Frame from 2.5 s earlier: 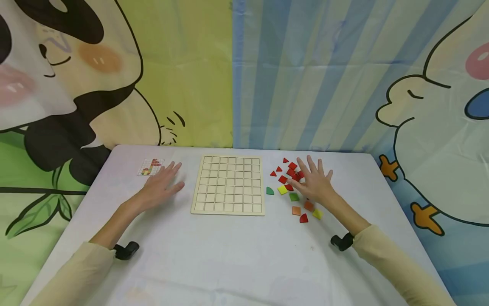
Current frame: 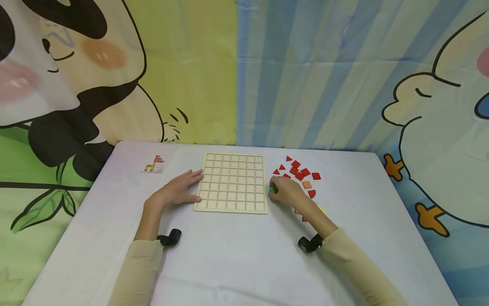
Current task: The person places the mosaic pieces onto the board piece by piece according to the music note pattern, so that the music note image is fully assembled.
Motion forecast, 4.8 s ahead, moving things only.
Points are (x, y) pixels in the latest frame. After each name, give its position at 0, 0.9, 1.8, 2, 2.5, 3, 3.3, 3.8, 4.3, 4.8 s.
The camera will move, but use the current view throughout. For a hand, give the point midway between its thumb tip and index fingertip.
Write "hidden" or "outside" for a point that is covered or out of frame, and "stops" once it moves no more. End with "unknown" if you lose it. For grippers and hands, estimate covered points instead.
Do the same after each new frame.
green quarter-circle tile: (274, 188) (255, 184) (253, 177) (249, 178) (240, 183) (212, 193) (209, 201) stops
right hand: (268, 193) (252, 184) (245, 177) (245, 178) (238, 182) (211, 193) (207, 201) (209, 202) (210, 204) (210, 206)

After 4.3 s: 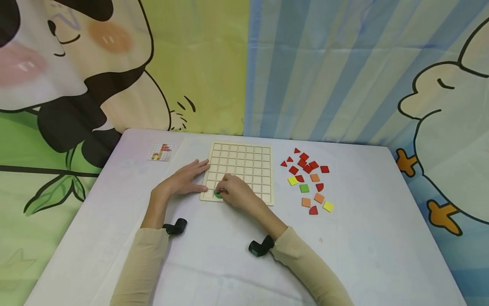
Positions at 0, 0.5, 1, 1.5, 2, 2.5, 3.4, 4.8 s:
yellow square tile: (293, 180) (293, 180) (293, 180) (293, 180) (293, 180) (293, 180) (293, 180) (246, 177)
right hand: (216, 195) (216, 198) (213, 195) (215, 195) (278, 151) (313, 149) (295, 180) (243, 180)

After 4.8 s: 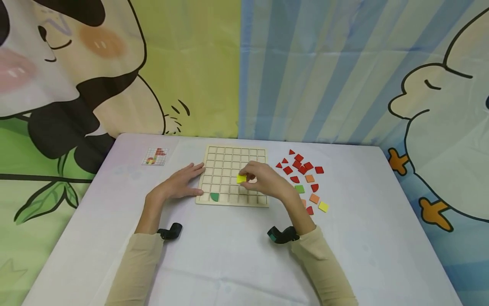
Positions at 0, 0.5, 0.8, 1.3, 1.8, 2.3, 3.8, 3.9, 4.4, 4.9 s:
yellow square tile: (241, 179) (226, 190) (224, 195) stops
red quarter-circle tile: (315, 188) (315, 188) (315, 188) (315, 188) (315, 188) (315, 188) (315, 188) (315, 188) (316, 185) (303, 169)
right hand: (239, 182) (222, 194) (223, 199) (221, 202) (221, 203) (221, 203) (321, 178) (318, 185) (313, 188) (302, 174)

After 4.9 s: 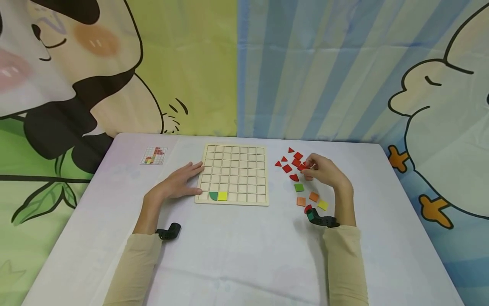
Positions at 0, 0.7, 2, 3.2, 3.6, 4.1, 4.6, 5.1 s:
red quarter-circle tile: (302, 167) (232, 191) (231, 196) stops
right hand: (301, 172) (231, 192) (229, 196) (303, 155) (317, 156) (315, 170) (309, 174) (306, 179)

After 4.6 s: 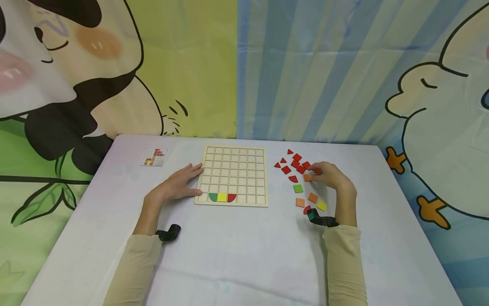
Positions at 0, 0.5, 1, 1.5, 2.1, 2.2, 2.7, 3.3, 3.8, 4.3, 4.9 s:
orange square tile: (308, 178) (308, 177) (308, 177) (307, 178) (259, 162) (255, 164) (232, 187) stops
right hand: (308, 175) (305, 180) (305, 179) (305, 179) (257, 165) (253, 166) (229, 191) (227, 193) (228, 193) (234, 194) (323, 185)

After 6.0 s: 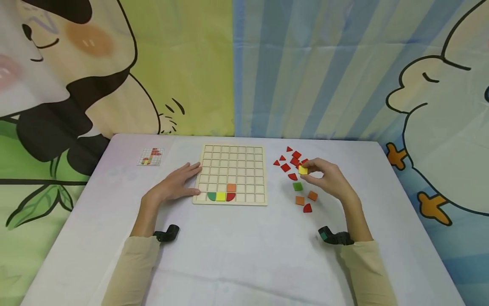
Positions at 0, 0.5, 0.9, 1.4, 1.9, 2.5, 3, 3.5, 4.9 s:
yellow square tile: (303, 170) (261, 178) (222, 185) stops
orange square tile: (313, 196) (313, 196) (313, 196) (313, 196) (313, 196) (313, 196) (313, 196) (313, 196) (306, 182)
right hand: (302, 175) (259, 180) (219, 189) (217, 192) (217, 192) (220, 191) (272, 188) (308, 195) (305, 187)

